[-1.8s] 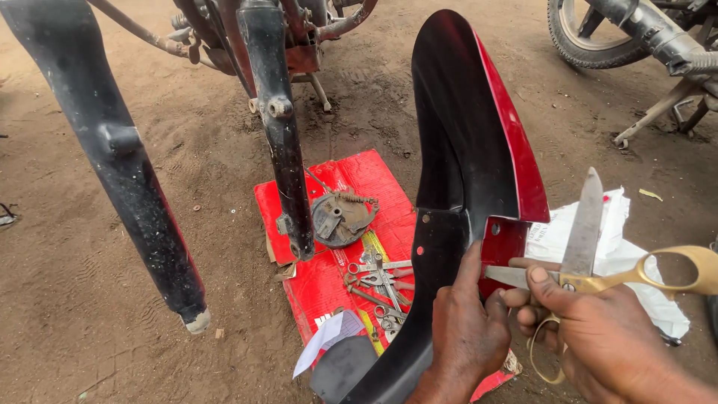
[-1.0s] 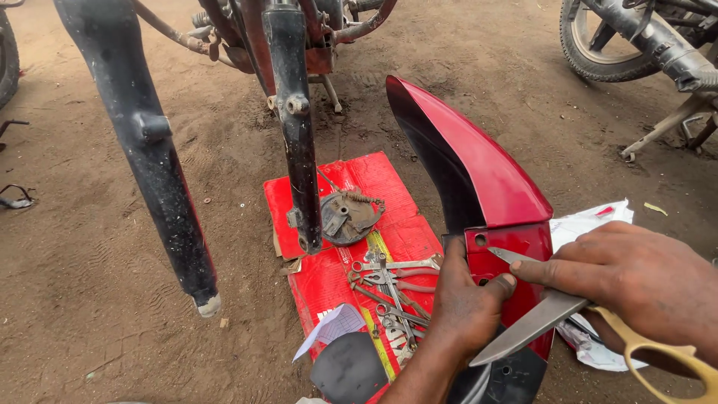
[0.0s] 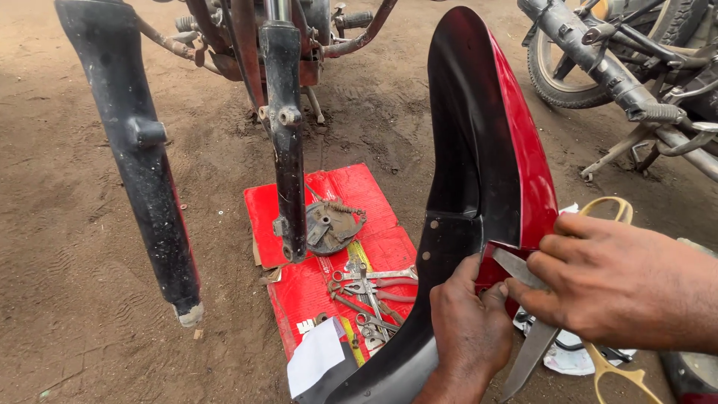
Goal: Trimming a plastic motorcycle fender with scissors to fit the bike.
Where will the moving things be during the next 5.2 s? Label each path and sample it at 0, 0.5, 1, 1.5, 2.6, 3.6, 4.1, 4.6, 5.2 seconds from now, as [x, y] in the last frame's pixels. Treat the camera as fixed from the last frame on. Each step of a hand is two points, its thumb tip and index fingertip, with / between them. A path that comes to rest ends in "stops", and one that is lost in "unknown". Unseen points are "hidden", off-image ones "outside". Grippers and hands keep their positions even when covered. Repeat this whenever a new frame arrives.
red and black motorcycle fender: [494, 213] [474, 233] [467, 235] [489, 233] [483, 222] [467, 233] [499, 234] [497, 202] [499, 225]
gold-handled scissors: [561, 314] [559, 270] [573, 266] [571, 311] [553, 316] [580, 279] [582, 322] [633, 281] [562, 319]
left hand: [505, 282]/[508, 267] [500, 294]/[502, 272] [499, 294]/[500, 281] [502, 297]/[505, 280] [505, 288]/[505, 272] [501, 296]/[501, 281] [505, 299]/[512, 279] [492, 273]/[486, 236] [527, 289]/[497, 228]
right hand: [560, 305]/[524, 283] [554, 293]/[513, 273] [517, 293]/[500, 277] [536, 310]/[518, 304] [559, 310]/[523, 301] [544, 317]/[516, 295] [547, 311]/[529, 304] [630, 281]/[608, 274] [570, 308]/[525, 300]

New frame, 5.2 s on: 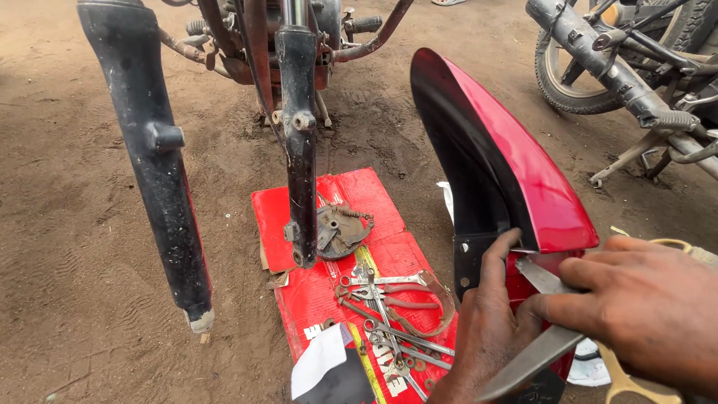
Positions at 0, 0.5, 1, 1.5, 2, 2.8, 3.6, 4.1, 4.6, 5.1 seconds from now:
red and black motorcycle fender: [516, 230] [498, 230] [503, 233] [514, 227] [494, 221] [504, 226] [500, 235] [501, 232] [512, 247] [515, 251]
gold-handled scissors: [578, 325] [565, 324] [608, 298] [607, 292] [606, 294] [589, 268] [607, 279] [600, 281] [625, 326] [642, 356]
left hand: [545, 295]/[514, 233] [521, 300]/[508, 251] [527, 306]/[517, 257] [529, 299]/[520, 250] [504, 278]/[485, 222] [534, 295]/[518, 244] [533, 301]/[526, 252] [531, 302]/[523, 250] [484, 261]/[486, 237] [495, 297]/[499, 254]
right hand: [586, 315]/[540, 306] [550, 324]/[519, 306] [552, 310]/[543, 305] [554, 287]/[543, 281] [558, 300]/[549, 287] [556, 299]/[510, 290] [559, 316]/[522, 302] [556, 279]/[548, 280] unknown

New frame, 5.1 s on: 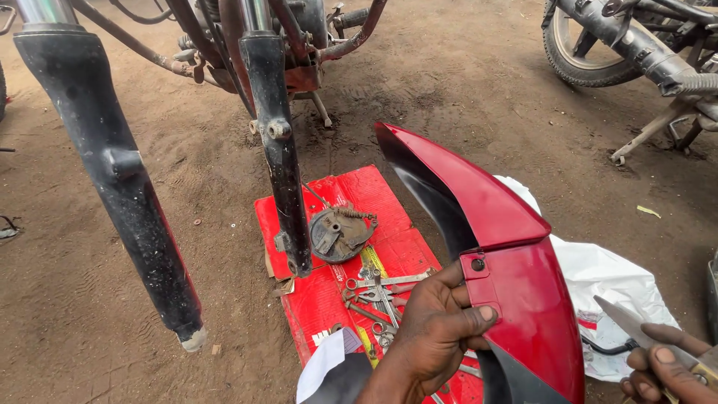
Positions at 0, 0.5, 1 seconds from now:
red and black motorcycle fender: [510, 258] [556, 260] [524, 278]
gold-handled scissors: [679, 357] [642, 383] [599, 353]
left hand: [489, 310]/[494, 261] [482, 298]/[494, 288] [436, 288]/[444, 286]
right hand: [661, 347]/[656, 335] [686, 329]/[670, 324] [589, 327]/[580, 317]

